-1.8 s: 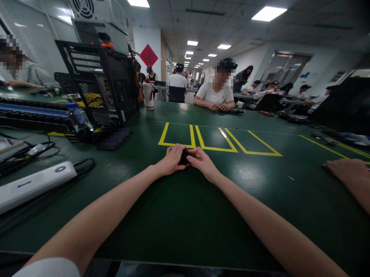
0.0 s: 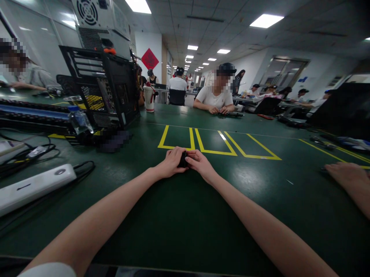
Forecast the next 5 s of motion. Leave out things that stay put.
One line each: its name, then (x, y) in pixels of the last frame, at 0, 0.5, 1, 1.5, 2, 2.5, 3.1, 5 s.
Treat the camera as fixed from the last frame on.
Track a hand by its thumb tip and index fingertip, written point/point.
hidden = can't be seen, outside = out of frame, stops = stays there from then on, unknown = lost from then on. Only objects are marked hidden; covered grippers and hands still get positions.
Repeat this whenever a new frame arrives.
black mouse top shell: (183, 159) (183, 158) (182, 158) (182, 157) (182, 156) (182, 157) (201, 156) hidden
black mouse base with circuit board: hidden hidden hidden hidden (188, 157) (193, 159) (220, 161) (263, 210)
left hand: (187, 168)/(188, 153) (187, 168)/(188, 152) (187, 167)/(188, 152) (188, 166)/(187, 151) (188, 165)/(187, 153) (189, 166)/(188, 152) (207, 162)/(202, 146) unknown
right hand: (187, 158)/(187, 154) (188, 158)/(188, 154) (187, 159)/(188, 155) (187, 158)/(187, 154) (187, 160)/(187, 154) (193, 162)/(194, 155) (215, 165)/(213, 155) (255, 205)/(253, 199)

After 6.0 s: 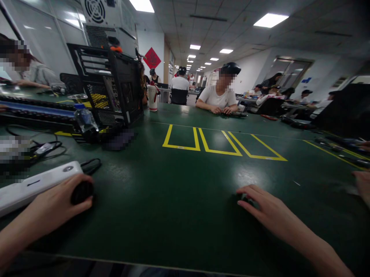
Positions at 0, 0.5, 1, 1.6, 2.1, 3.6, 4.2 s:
black mouse top shell: hidden (150, 173) (192, 153) (192, 157) stops
black mouse base with circuit board: (246, 200) (203, 177) (198, 154) hidden hidden hidden hidden
right hand: (242, 202)/(236, 194) (198, 180)/(194, 177) (195, 151)/(194, 149) (197, 160)/(196, 153) stops

